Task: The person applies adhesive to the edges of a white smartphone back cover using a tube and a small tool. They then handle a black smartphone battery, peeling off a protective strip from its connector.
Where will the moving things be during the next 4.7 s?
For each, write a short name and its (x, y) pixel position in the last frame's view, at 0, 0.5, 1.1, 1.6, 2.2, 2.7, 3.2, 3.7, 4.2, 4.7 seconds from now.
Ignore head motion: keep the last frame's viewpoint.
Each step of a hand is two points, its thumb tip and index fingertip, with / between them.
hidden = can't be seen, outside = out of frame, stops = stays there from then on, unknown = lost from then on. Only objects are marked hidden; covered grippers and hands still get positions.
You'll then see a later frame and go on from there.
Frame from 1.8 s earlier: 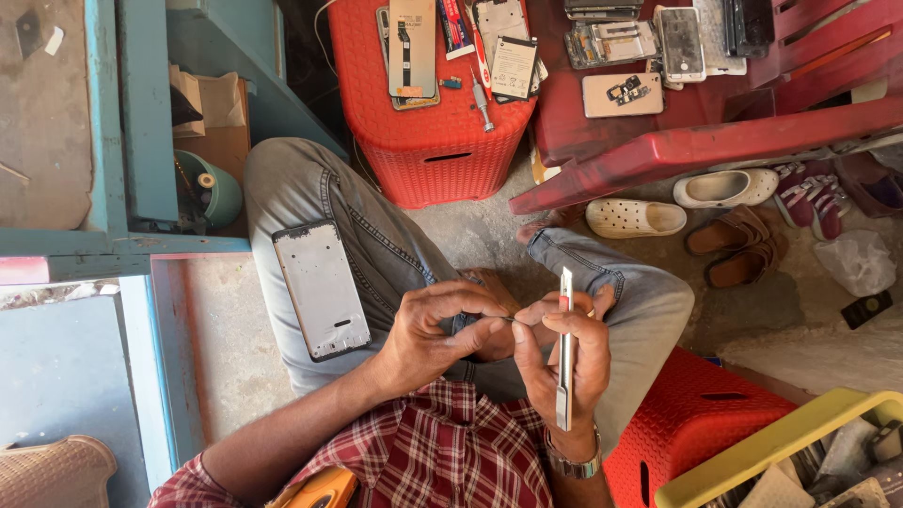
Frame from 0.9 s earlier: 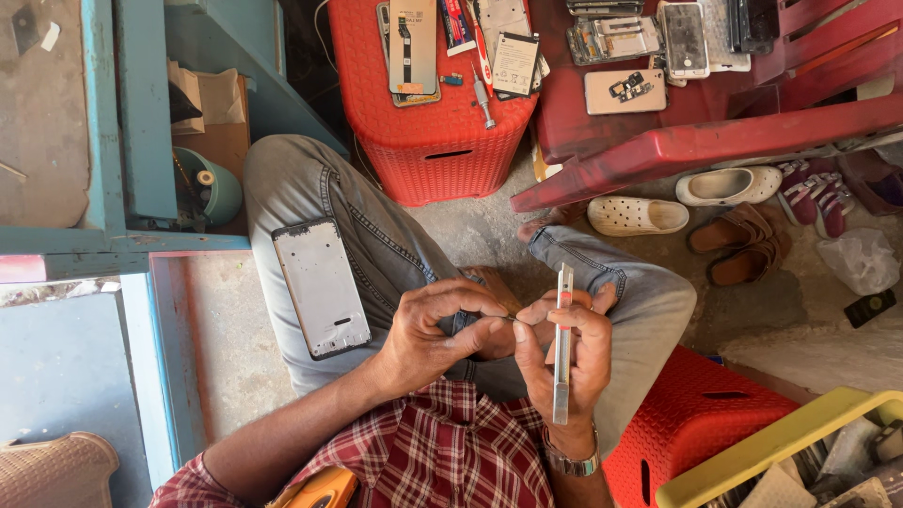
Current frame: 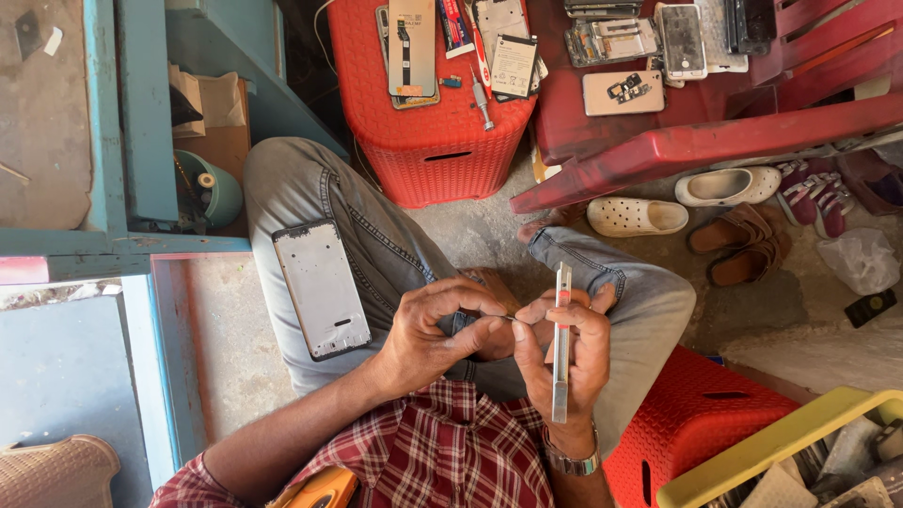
white phone frame with black edges: (322, 289) (322, 289) (322, 289) (322, 289) (322, 289) (338, 292) (350, 298) (356, 309) (360, 317) (360, 317)
silver utility knife: (562, 343) (560, 340) (560, 340) (562, 340) (500, 284) (393, 254) (435, 252) (452, 268) stops
tiny thin black strip: (506, 317) (506, 317) (506, 318) (510, 319) (310, 260) hidden hidden hidden hidden hidden
left hand: (495, 329)/(495, 311) (495, 329)/(496, 312) (495, 329)/(496, 313) (492, 331)/(495, 316) (307, 272)/(303, 264) (316, 268)/(313, 263) (321, 260)/(316, 254) (339, 262)/(336, 253) (348, 266)/(344, 253) (347, 262)/(349, 251)
right hand: (515, 327)/(551, 310) (516, 325)/(549, 308) (516, 325)/(549, 308) (519, 326)/(551, 306) (471, 281)/(466, 279) (372, 276)/(386, 272) (411, 281)/(417, 280) (425, 296)/(434, 293) stops

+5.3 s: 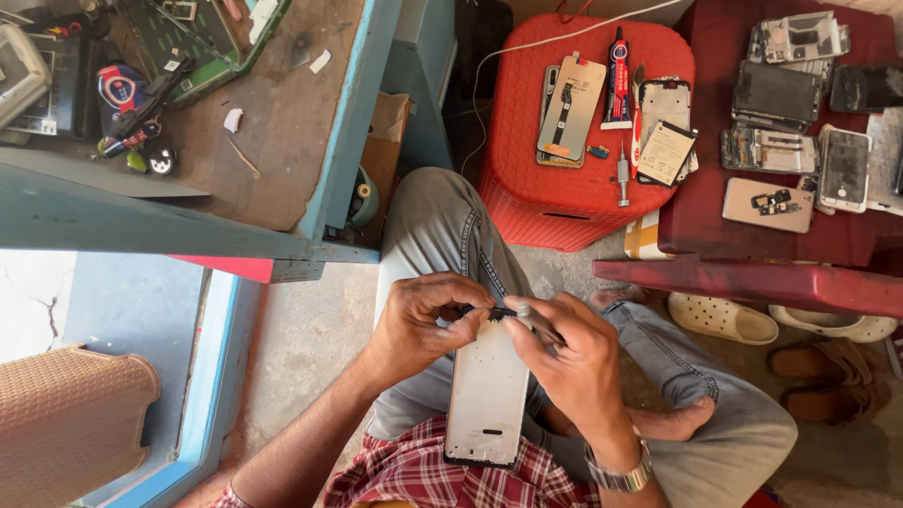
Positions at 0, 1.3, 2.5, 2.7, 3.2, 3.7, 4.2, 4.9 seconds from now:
white phone frame with black edges: (488, 388) (493, 393) (499, 396) (500, 396) (500, 402) (523, 424) stops
silver utility knife: (539, 326) (543, 332) (558, 308) (559, 308) (567, 315) (584, 349) (591, 364) (596, 358)
tiny thin black strip: (498, 312) (499, 319) hidden hidden hidden hidden (540, 343) (540, 342)
left hand: (484, 314)/(488, 307) (490, 332)/(494, 316) (495, 319)/(492, 318) (496, 319)/(493, 317) (494, 315)/(496, 315) (523, 339)/(523, 336) (527, 349)/(534, 339) (526, 350)/(534, 338)
right hand: (514, 328)/(517, 301) (520, 324)/(521, 309) (518, 326)/(515, 318) (519, 325)/(516, 318) (528, 332)/(523, 315) (549, 349)/(555, 333) (556, 350)/(563, 336) (556, 350)/(563, 337)

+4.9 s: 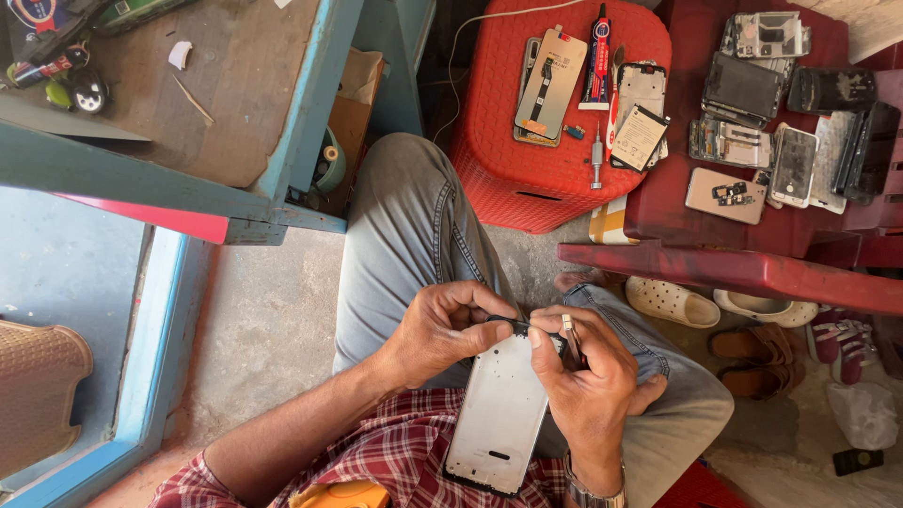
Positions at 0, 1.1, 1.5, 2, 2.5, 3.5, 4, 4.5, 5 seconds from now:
silver utility knife: (571, 340) (565, 324) (571, 324) (572, 320) (569, 322) (565, 321) (566, 322) (565, 325) (577, 345)
left hand: (502, 331)/(510, 320) (505, 327)/(504, 324) (508, 332)/(506, 330) (507, 327)/(502, 326) (505, 330)/(502, 329) (483, 329)/(498, 327) (503, 333)/(499, 330) (505, 339)/(499, 335) (498, 349)/(493, 343)
right hand: (533, 332)/(540, 319) (537, 335)/(536, 315) (532, 339)/(530, 330) (543, 338)/(530, 322) (528, 336)/(527, 331) (521, 337)/(523, 329) (526, 338)/(523, 324) (522, 343)/(521, 332) (528, 367)/(529, 332)

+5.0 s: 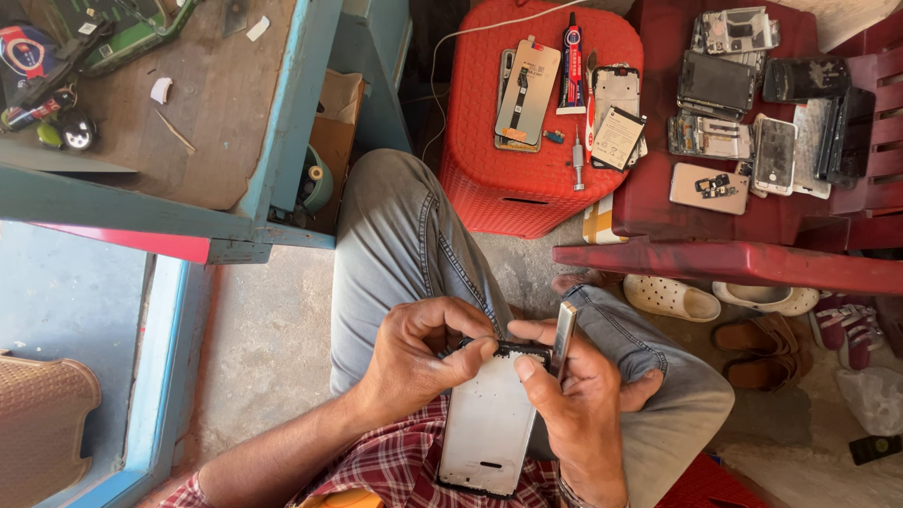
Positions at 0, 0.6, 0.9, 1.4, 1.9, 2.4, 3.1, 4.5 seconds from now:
white phone frame with black edges: (490, 416) (487, 417) (488, 417) (494, 423) (496, 396) (486, 404) stops
silver utility knife: (563, 339) (556, 327) (556, 324) (575, 386) (562, 407) (551, 352) (529, 330) (511, 338)
left hand: (486, 348)/(481, 343) (477, 335)/(484, 336) (469, 336)/(486, 334) (490, 385)/(479, 354) (482, 383)/(440, 343) (483, 336)/(463, 277) (484, 334)/(487, 318) (481, 323)/(481, 316)
right hand: (517, 364)/(517, 330) (509, 346)/(508, 337) (508, 342)/(507, 336) (510, 385)/(525, 357) (510, 380)/(529, 362) (510, 346)/(524, 320) (510, 327)/(522, 319) (513, 341)/(518, 321)

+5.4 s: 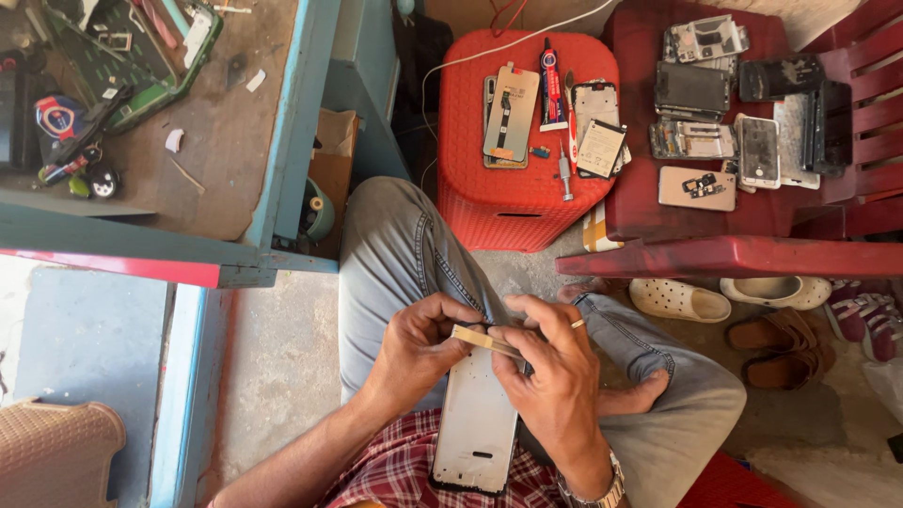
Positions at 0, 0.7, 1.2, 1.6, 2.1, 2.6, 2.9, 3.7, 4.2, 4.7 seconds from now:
white phone frame with black edges: (478, 411) (476, 412) (478, 406) (478, 411) (477, 399) (390, 340) (380, 334) stops
silver utility knife: (490, 343) (468, 346) (499, 370) (501, 392) (503, 369) (619, 300) (578, 257) (562, 153) (557, 167) (557, 167)
tiny thin black strip: hidden hidden hidden hidden hidden (381, 298) (363, 294) (362, 302) (432, 309) (514, 316)
left hand: (468, 341)/(476, 323) (459, 346)/(474, 323) (467, 341)/(472, 321) (470, 343)/(482, 335) (463, 339)/(469, 341) (369, 301)/(372, 297) (351, 294)/(352, 291) (349, 302)/(345, 300) (442, 284)/(446, 285) (501, 319)/(508, 326)
right hand: (497, 344)/(499, 327) (491, 359)/(496, 338) (506, 373)/(516, 356) (495, 367)/(511, 352) (499, 350)/(523, 340) (617, 298)/(592, 299) (566, 274)/(561, 260) (548, 196)/(557, 162) (519, 236)/(518, 227) (521, 333)/(521, 314)

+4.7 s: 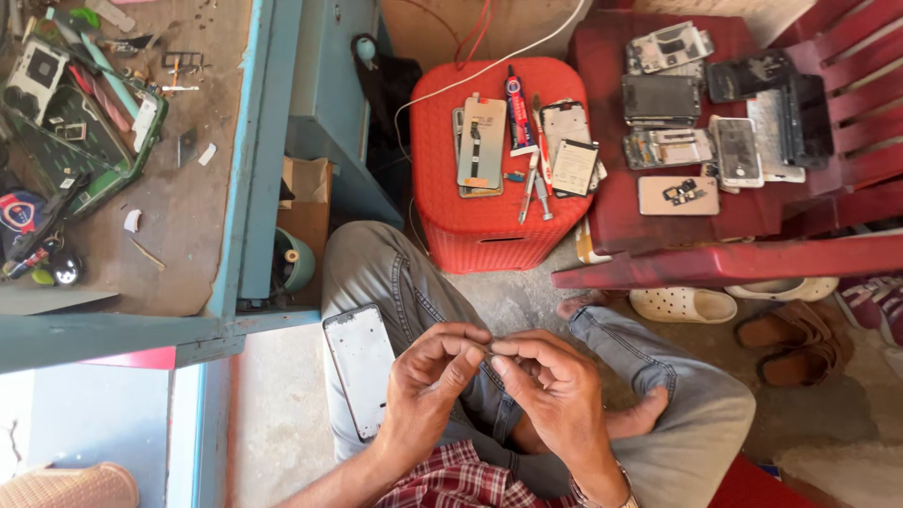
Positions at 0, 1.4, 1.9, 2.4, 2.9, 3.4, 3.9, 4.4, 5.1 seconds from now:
tiny thin black strip: (488, 350) (498, 373) (493, 375) (500, 371) stops
left hand: (474, 355)/(482, 361) (491, 386)/(494, 378) (485, 380)/(488, 375) (485, 377)/(488, 374) (489, 379)/(493, 374) (484, 376)/(488, 374) (495, 384)/(499, 378) (495, 380)/(496, 373) (489, 380)/(493, 371)
right hand: (498, 365)/(496, 347) (505, 382)/(507, 365) (501, 380)/(506, 369) (505, 380)/(514, 368) (505, 382)/(512, 373) (509, 384)/(518, 372) (514, 384)/(521, 370) stops

